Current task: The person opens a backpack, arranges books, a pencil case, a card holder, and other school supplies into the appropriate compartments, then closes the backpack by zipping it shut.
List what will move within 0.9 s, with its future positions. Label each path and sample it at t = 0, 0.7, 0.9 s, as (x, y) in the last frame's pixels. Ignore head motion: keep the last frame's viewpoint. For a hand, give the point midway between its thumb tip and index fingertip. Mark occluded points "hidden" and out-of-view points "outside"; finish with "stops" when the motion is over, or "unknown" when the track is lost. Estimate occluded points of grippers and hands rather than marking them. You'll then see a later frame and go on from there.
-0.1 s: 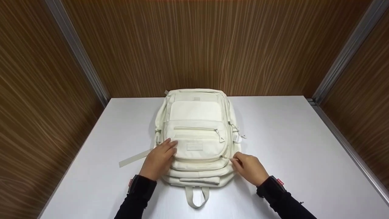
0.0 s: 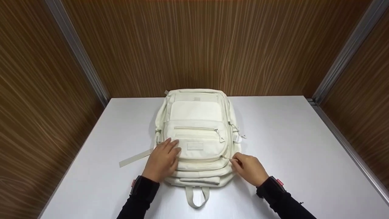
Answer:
left hand: (183, 151) (220, 157) (220, 157)

